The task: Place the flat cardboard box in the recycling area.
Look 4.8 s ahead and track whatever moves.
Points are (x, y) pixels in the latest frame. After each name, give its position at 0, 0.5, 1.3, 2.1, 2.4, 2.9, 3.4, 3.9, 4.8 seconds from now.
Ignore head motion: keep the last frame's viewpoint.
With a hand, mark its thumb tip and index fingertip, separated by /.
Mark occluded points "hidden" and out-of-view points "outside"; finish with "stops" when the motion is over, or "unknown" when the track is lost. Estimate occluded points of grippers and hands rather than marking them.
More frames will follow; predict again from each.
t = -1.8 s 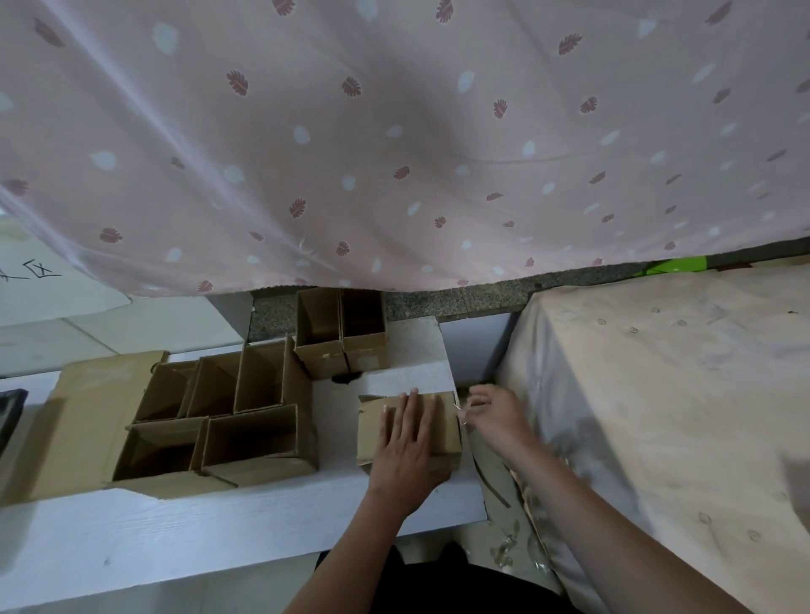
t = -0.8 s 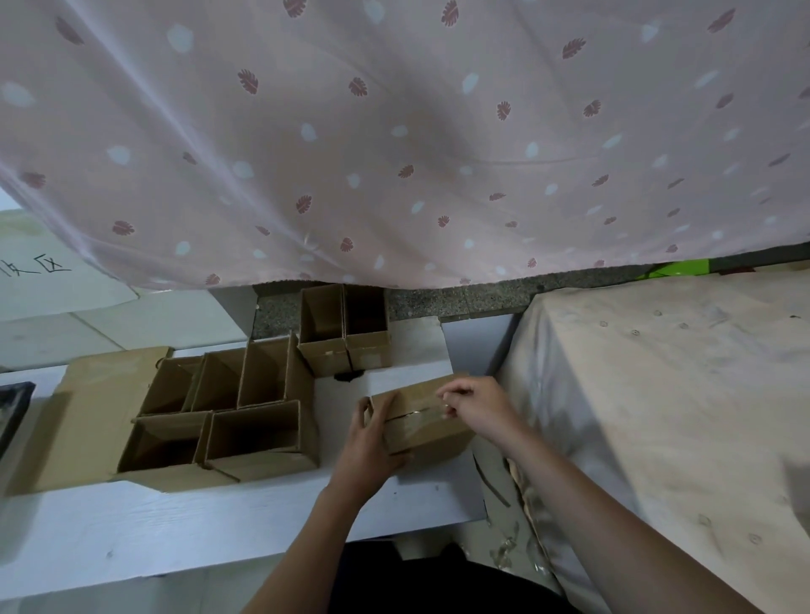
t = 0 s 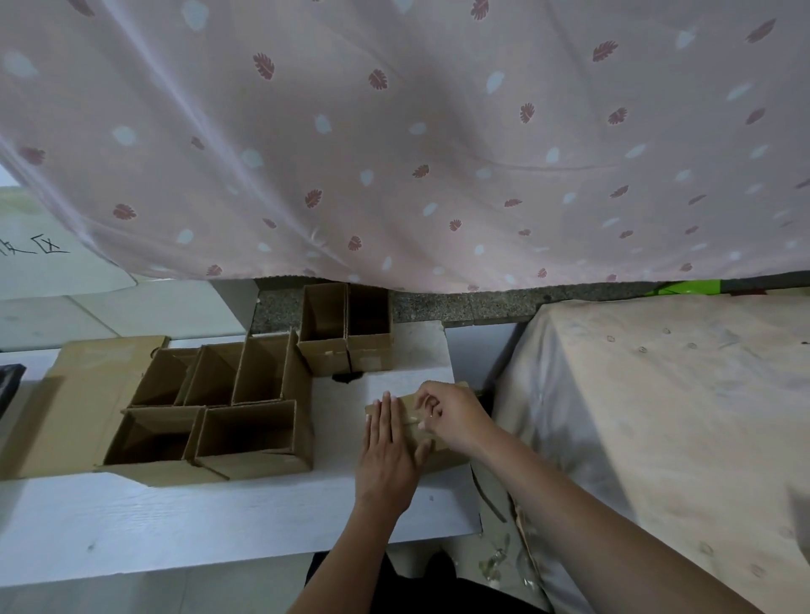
crumpled clear packing tape: (424, 414) (428, 416) (441, 410) (432, 413) (436, 415) (461, 407) (461, 411) (454, 415) (466, 413)
left hand: (428, 437)/(392, 396) (428, 436)/(394, 394) (430, 434)/(394, 392) (430, 432)/(393, 391) (430, 431)/(393, 391) (431, 432)/(396, 392) (431, 432)/(396, 391) (432, 435)/(397, 392) (447, 435)/(429, 390)
right hand: (424, 422)/(414, 410) (432, 417)/(423, 412) (442, 412)/(432, 411) (426, 421)/(418, 398) (433, 425)/(426, 415) (467, 410)/(458, 403) (456, 418)/(458, 407) (443, 424)/(449, 409) (458, 424)/(461, 406)

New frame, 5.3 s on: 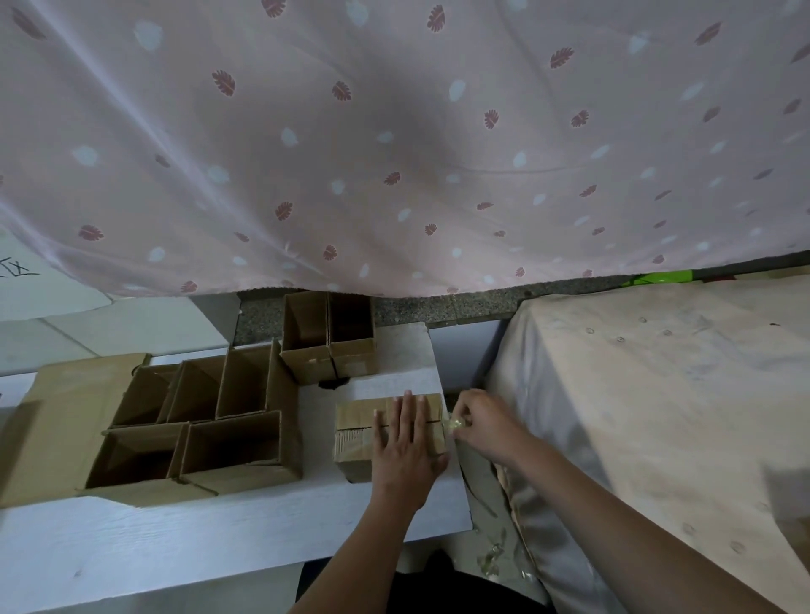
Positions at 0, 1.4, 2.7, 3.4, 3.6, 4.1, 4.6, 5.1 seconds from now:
small brown cardboard box: (390, 437) (419, 431) (423, 434) (419, 426) (422, 427) (423, 425) stops
crumpled clear packing tape: (457, 423) (418, 409) (413, 424) (415, 420) (415, 419) (420, 421) (422, 416) (431, 408)
left hand: (448, 447)/(417, 396) (425, 458)/(405, 385) (420, 472)/(394, 405) (408, 462)/(380, 402) (423, 445)/(388, 387) (424, 432)/(396, 386) (425, 432)/(400, 390) (429, 432)/(404, 390)
right hand: (452, 430)/(457, 423) (412, 413)/(417, 410) (420, 429)/(419, 423) (421, 426)/(411, 411) (418, 426)/(413, 413) (411, 431)/(416, 416) (406, 431)/(406, 396) (412, 411)/(422, 411)

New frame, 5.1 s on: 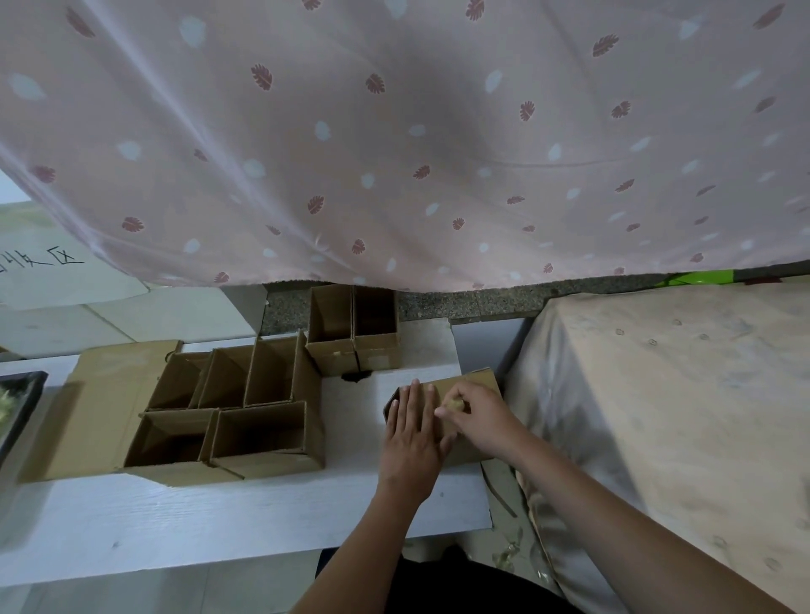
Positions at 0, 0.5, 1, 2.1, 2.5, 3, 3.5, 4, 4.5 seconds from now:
crumpled clear packing tape: (454, 405) (458, 396) (442, 386) outside outside outside outside outside hidden
left hand: (452, 429)/(428, 386) (455, 426)/(430, 384) (421, 409)/(402, 377) outside outside outside outside outside outside
right hand: (435, 407)/(445, 409) (447, 392)/(438, 372) (429, 396)/(424, 376) outside outside outside outside outside outside

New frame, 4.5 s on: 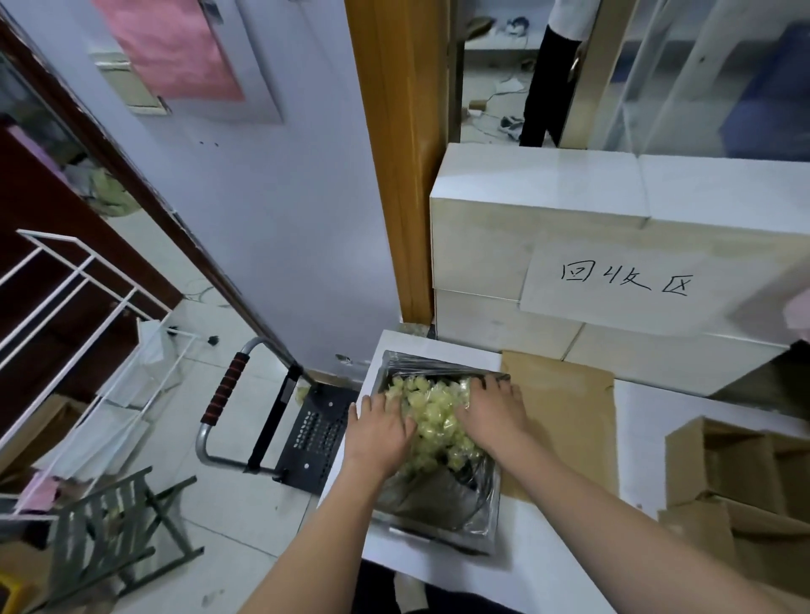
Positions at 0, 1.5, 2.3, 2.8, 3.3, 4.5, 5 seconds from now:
left hand: (406, 412)/(395, 400) outside outside outside outside outside outside
right hand: (457, 401)/(474, 377) outside outside outside outside outside outside

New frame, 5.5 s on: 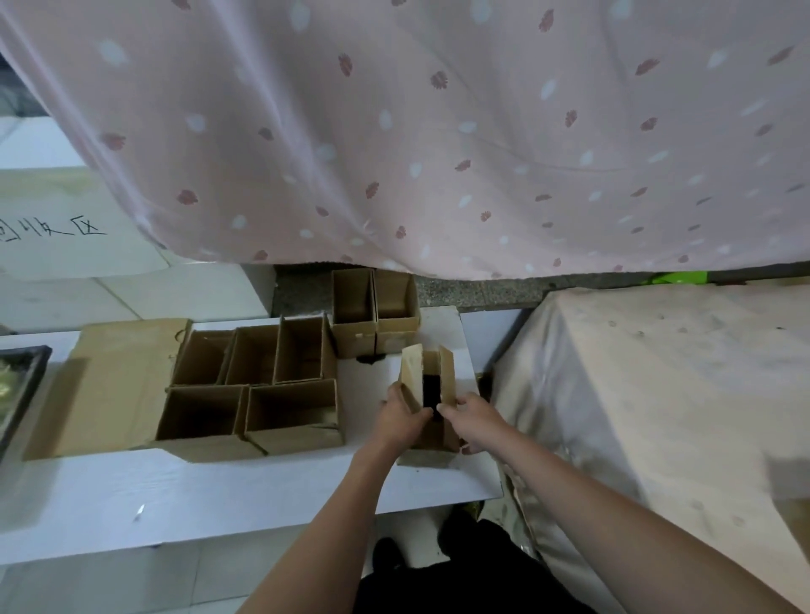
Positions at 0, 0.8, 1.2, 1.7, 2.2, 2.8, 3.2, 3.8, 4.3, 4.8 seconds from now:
small brown cardboard box: (429, 405) (432, 404) (428, 406) (444, 414) (439, 424) (442, 423) (441, 425) (449, 424) (456, 419) (431, 411)
left hand: (431, 406)/(399, 381) (409, 395)/(407, 410) (391, 399)/(389, 411) (416, 384)/(373, 365) (419, 406)/(401, 415) (393, 402)/(395, 419) (384, 399)/(385, 414) (406, 395)/(416, 412) (427, 429)/(398, 392) (410, 432)/(396, 401)
right hand: (436, 400)/(450, 403) (448, 392)/(451, 409) (462, 393)/(472, 385) (455, 386)/(461, 390) (444, 397)/(490, 374) (465, 406)/(472, 410) (483, 402)/(477, 384) (493, 383)/(489, 392) (494, 428)/(496, 424) (456, 423)/(491, 417)

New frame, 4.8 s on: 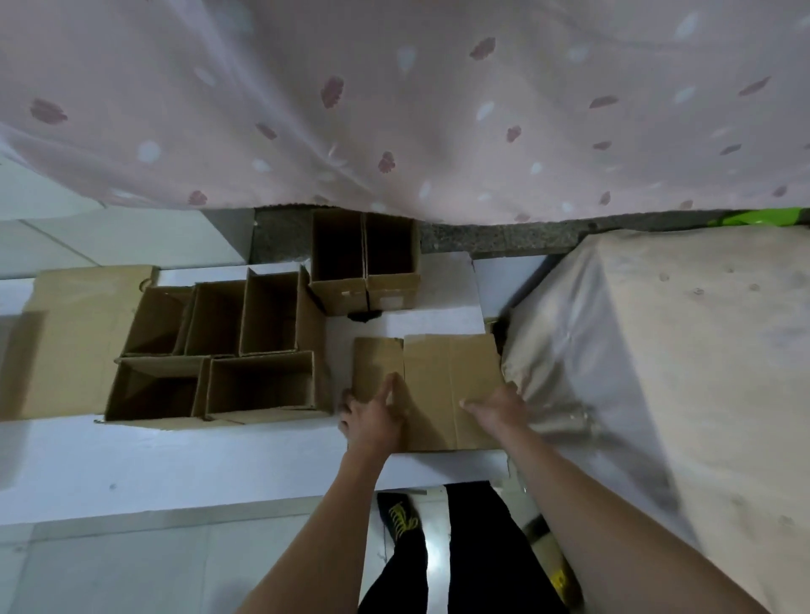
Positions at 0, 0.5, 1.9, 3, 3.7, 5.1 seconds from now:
small brown cardboard box: (428, 392) (420, 384) (419, 385) (417, 412) (465, 401) outside
left hand: (405, 406)/(391, 369) (407, 391)/(393, 358) (419, 390)/(409, 359) (422, 419)/(430, 370) (398, 423)/(361, 417) outside
right hand: (459, 399)/(501, 390) (426, 388)/(435, 349) (428, 389)/(434, 358) (427, 376)/(446, 359) (503, 385)/(504, 385) outside/(12, 523)

